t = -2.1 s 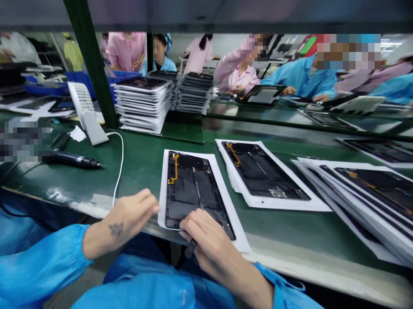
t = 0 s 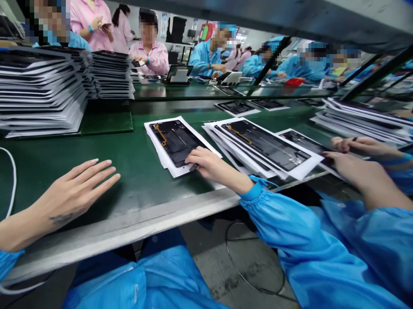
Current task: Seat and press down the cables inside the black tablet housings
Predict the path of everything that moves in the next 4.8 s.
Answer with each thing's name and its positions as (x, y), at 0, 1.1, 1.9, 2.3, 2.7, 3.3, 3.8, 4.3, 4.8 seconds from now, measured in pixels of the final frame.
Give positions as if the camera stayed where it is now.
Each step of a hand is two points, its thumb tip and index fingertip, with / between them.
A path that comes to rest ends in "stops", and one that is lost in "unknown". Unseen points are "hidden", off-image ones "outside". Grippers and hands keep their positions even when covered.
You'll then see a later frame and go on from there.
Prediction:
black tablet housing on white sheet: (179, 142) (132, 182) stops
black tweezers: (193, 167) (222, 221) (148, 241) (111, 260) (116, 242) (113, 259) (110, 262) (116, 241) (115, 223)
left hand: (97, 188)/(122, 178) (108, 193)/(110, 182) (100, 252)/(100, 254) (99, 233)/(94, 246) (89, 230)/(94, 226) (91, 230)/(97, 229) (77, 242)/(92, 226) (81, 241)/(96, 225) (96, 239)/(105, 206)
right hand: (197, 163)/(185, 167) (206, 215)/(182, 208) (132, 235)/(119, 237) (108, 233)/(101, 236) (111, 226)/(100, 237) (111, 232)/(97, 229) (108, 235)/(99, 232) (94, 272)/(95, 213) (109, 237)/(88, 228)

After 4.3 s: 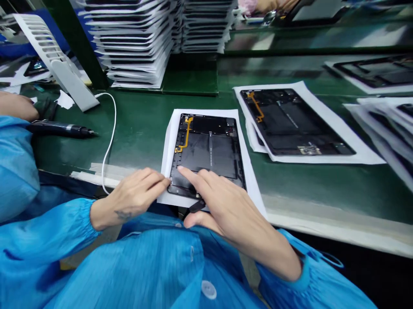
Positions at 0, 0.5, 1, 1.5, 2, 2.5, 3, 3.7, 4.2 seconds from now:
black tweezers: (197, 206) (197, 189) hidden hidden hidden (224, 231) (210, 237) (206, 187) (208, 196)
left hand: (161, 188)/(172, 181) (170, 192)/(182, 168) (172, 193)/(180, 169) (172, 194)/(180, 170) (168, 193)/(177, 168) (154, 185)/(169, 179) (157, 190)/(174, 183) (173, 192)/(184, 182) (161, 197)/(176, 187)
right hand: (177, 220)/(177, 171) (188, 198)/(169, 181) (187, 188)/(174, 182) (176, 189)/(178, 191) (183, 187)/(176, 187) (195, 216)/(181, 196) (194, 208)/(185, 196) (184, 181)/(177, 187) (190, 188)/(183, 192)

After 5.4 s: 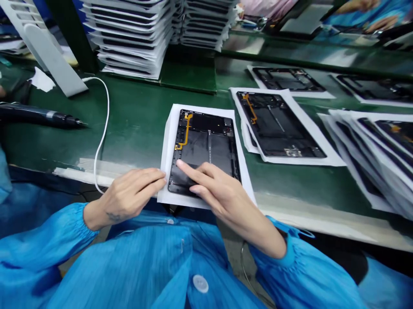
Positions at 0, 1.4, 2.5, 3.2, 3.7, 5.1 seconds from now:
black tablet housing on white sheet: (205, 154) (205, 154) (210, 161) (199, 35) hidden outside
black tablet housing on white sheet: (279, 124) (279, 124) (279, 124) (279, 124) (279, 124) (271, 121)
black tweezers: hidden hidden (183, 213) (202, 194) hidden (287, 165)
left hand: (151, 187)/(165, 183) (156, 197)/(170, 190) (157, 184)/(160, 185) outside unknown
right hand: (191, 187)/(178, 161) (180, 191)/(178, 190) (190, 197)/(181, 198) (201, 182)/(191, 184) (196, 181)/(189, 189) (313, 163)/(282, 151)

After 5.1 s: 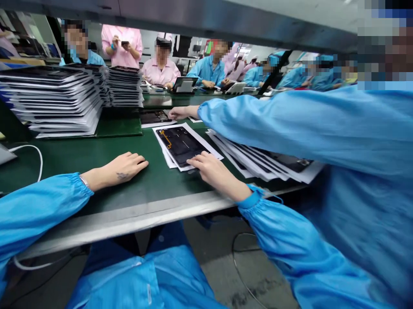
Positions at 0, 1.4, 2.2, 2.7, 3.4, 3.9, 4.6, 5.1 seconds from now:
black tablet housing on white sheet: (182, 145) (156, 166) (141, 184) stops
black tweezers: (192, 171) hidden (140, 247) (134, 237) (124, 237) (122, 233) (121, 246) (117, 251)
left hand: (137, 167)/(146, 166) (139, 167)/(140, 160) (97, 229)/(105, 224) (102, 222)/(106, 221) (105, 211)/(102, 222) (98, 217)/(103, 214) (100, 220)/(103, 221) (92, 226)/(101, 217)
right hand: (201, 165)/(187, 163) (176, 193)/(162, 181) (127, 238)/(113, 231) (123, 227)/(111, 221) (123, 218)/(110, 216) (115, 217)/(108, 227) (115, 222)/(106, 219) (113, 226)/(105, 224)

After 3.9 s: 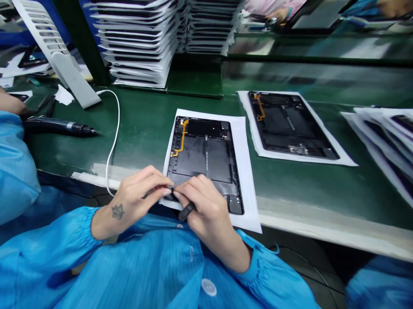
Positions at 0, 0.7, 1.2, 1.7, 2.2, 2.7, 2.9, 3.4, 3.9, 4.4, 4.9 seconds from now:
black tweezers: (187, 210) (186, 224) (181, 225) (197, 207) (187, 195) hidden hidden hidden hidden (191, 236) (199, 199)
left hand: (168, 187)/(173, 186) (166, 188)/(168, 189) (159, 190)/(168, 186) (160, 202)/(171, 193) (165, 203)/(174, 176) (166, 199)/(172, 173) (164, 199)/(171, 171) (164, 197)/(172, 171) (144, 187)/(159, 179) (150, 194)/(167, 189) (161, 195)/(174, 188)
right hand: (181, 191)/(173, 197) (181, 197)/(172, 190) (179, 200)/(169, 192) (180, 220)/(177, 176) (181, 194)/(166, 187) (171, 197)/(168, 191) (172, 199)/(171, 196) (169, 200)/(172, 200) (194, 194)/(186, 181) (178, 209)/(169, 197) (182, 193)/(172, 191)

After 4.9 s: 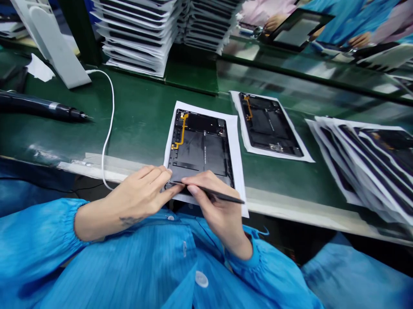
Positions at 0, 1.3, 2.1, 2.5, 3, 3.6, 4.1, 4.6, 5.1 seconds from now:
black tablet housing on white sheet: (201, 153) (201, 153) (199, 148) (200, 114) outside outside stops
black tablet housing on white sheet: (270, 124) (270, 124) (270, 124) (270, 124) (270, 124) (270, 124) (264, 123) (274, 121) (237, 159)
black tweezers: (212, 192) (225, 222) (186, 193) (188, 179) (213, 191) (209, 198) (272, 156) (274, 153) (214, 210)
left hand: (167, 190)/(180, 182) (179, 190)/(185, 183) (165, 142)/(165, 152) (178, 87)/(175, 98) outside outside (241, 148)/(243, 146) (249, 146)/(245, 149) (192, 191)/(189, 194)
right hand: (192, 187)/(183, 185) (200, 200)/(192, 200) (196, 183)/(182, 189) (187, 169)/(176, 163) (208, 179)/(201, 180) (212, 185)/(202, 188) (287, 153)/(269, 151) (282, 153)/(272, 154) (231, 197)/(216, 202)

